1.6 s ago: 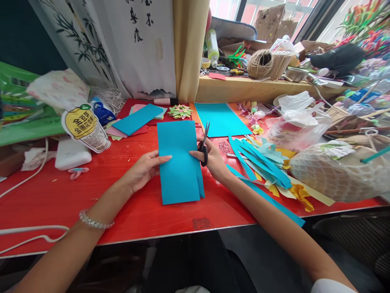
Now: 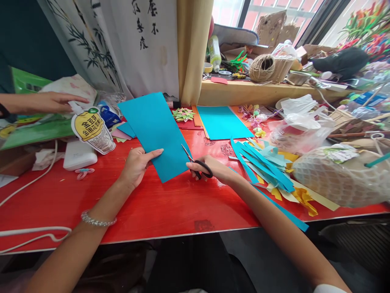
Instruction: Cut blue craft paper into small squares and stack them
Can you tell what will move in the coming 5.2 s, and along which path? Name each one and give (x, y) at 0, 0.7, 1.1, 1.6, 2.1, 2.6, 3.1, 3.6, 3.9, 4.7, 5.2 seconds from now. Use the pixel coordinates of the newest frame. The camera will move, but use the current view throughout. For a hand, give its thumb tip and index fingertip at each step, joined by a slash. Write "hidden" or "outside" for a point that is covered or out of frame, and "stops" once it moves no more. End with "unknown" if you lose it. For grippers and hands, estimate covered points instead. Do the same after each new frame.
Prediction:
large creased blue paper sheet: (157, 137) (155, 135) (155, 135) (155, 136) (155, 136) (159, 140) (163, 142) (164, 144) (165, 145) (167, 148) (169, 149)
left hand: (164, 149)/(163, 144) (165, 150)/(164, 145) (164, 151)/(163, 148) (165, 151)/(163, 146) (165, 150)/(163, 146) (168, 153)/(167, 147) (170, 154)/(169, 148) (170, 155)/(170, 149) (171, 156)/(171, 150) (173, 158)/(173, 154) (174, 159)/(175, 155)

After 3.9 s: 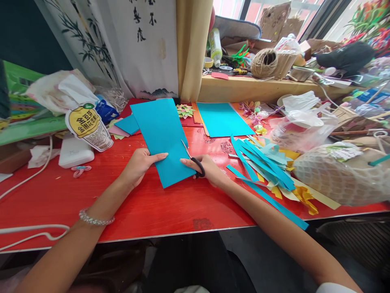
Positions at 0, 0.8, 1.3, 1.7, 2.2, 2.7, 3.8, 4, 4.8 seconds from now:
large creased blue paper sheet: (163, 142) (165, 145) (168, 146) (168, 147) (169, 149) (171, 151) (173, 154) (175, 155) (177, 156)
left hand: (170, 153)/(169, 148) (171, 155)/(172, 151) (173, 156)/(174, 152) (173, 158)/(174, 154) (173, 159)/(175, 156) (175, 160)/(176, 158) (177, 163)/(178, 162) (177, 164)/(179, 161) (180, 166)/(181, 165)
right hand: (182, 162)/(194, 170) (185, 160)/(197, 169) (185, 158)/(193, 169) (185, 160)/(191, 169) (185, 159)/(189, 168) (185, 158)/(191, 168) (186, 156)/(196, 167) (187, 156)/(198, 166) (189, 154)/(198, 164)

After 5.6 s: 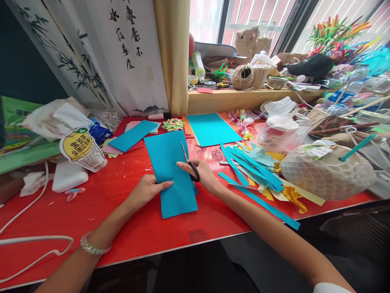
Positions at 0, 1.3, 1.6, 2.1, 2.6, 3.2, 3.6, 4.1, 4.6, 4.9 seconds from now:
black-handled scissors: (190, 164) (194, 161) (199, 155) (179, 166) (178, 175) (178, 175) (178, 175) (178, 175) (178, 175) (123, 173)
large creased blue paper sheet: (172, 173) (177, 180) (177, 179) hidden hidden (145, 156) (144, 154) (129, 149) (175, 164) (177, 165)
narrow blue paper strip: (194, 186) (194, 186) (194, 186) (194, 186) (200, 185) (247, 137) hidden hidden hidden hidden
left hand: (173, 183)/(174, 182) (178, 188)/(171, 197) (177, 185)/(177, 187) unknown
right hand: (180, 165)/(192, 173) (184, 159)/(196, 168) (192, 152)/(194, 163) (183, 172)/(181, 152) (193, 165)/(191, 156) (268, 135)/(255, 133) (211, 171)/(214, 144) (144, 180)/(147, 177) (181, 157)/(187, 163) (184, 157)/(191, 162)

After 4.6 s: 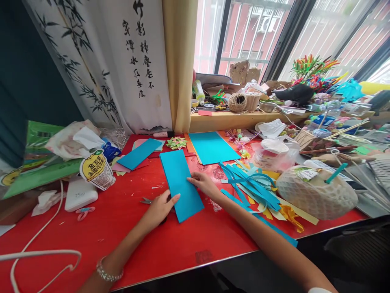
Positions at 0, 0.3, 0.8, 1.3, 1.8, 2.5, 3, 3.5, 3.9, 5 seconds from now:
black-handled scissors: (150, 202) (138, 196) (134, 200) stops
large creased blue paper sheet: (182, 184) (183, 184) (190, 177) (196, 184) (202, 199) (199, 219) (163, 160) (190, 199) (170, 187) (187, 214)
right hand: (187, 178)/(192, 183) (189, 177)/(195, 181) (204, 162)/(203, 168) (198, 170)/(202, 174) (192, 180)/(203, 186) (199, 170)/(202, 176) (207, 159)/(204, 164) (200, 162)/(193, 162) (200, 164)/(192, 169) (201, 171)/(194, 163)

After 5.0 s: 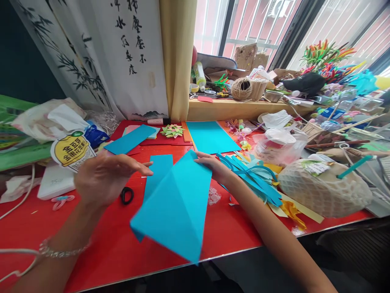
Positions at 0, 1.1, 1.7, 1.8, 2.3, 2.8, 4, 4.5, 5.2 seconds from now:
large creased blue paper sheet: (178, 207) (185, 241) (184, 237) (184, 238) (185, 237) (185, 236) (201, 228) (190, 223) (183, 210)
folded blue paper rectangle: (157, 177) (157, 177) (157, 177) (157, 177) (157, 177) (157, 177) (154, 180) (142, 173) (142, 173)
left hand: (118, 156)/(142, 164) (175, 188)/(177, 189) (175, 186)/(175, 189) (174, 186)/(175, 189) (173, 187)/(175, 190) (174, 186)/(175, 189) (163, 183)/(167, 171) (180, 193)/(180, 174) (171, 187)/(174, 173)
right hand: (196, 161)/(189, 152) (178, 190)/(175, 193) (177, 188)/(173, 192) (178, 188)/(173, 191) (178, 189)/(173, 192) (178, 187)/(174, 190) (186, 176)/(185, 179) (182, 172)/(180, 171) (175, 180)/(171, 168)

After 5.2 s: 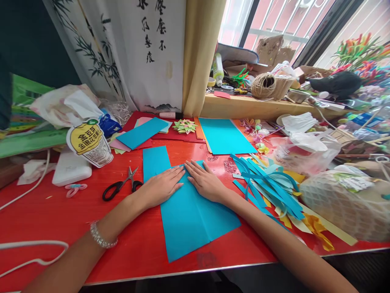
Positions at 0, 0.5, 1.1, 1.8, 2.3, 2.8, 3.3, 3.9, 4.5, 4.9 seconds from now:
folded blue paper rectangle: (156, 166) (156, 166) (156, 166) (156, 166) (156, 166) (152, 172) (143, 179) (144, 175) stops
left hand: (183, 185)/(187, 171) (182, 184)/(184, 169) (183, 184)/(183, 168) (184, 184)/(183, 169) (184, 184)/(183, 169) (175, 174)/(167, 160) (172, 173)/(168, 155) (187, 187)/(186, 169) stops

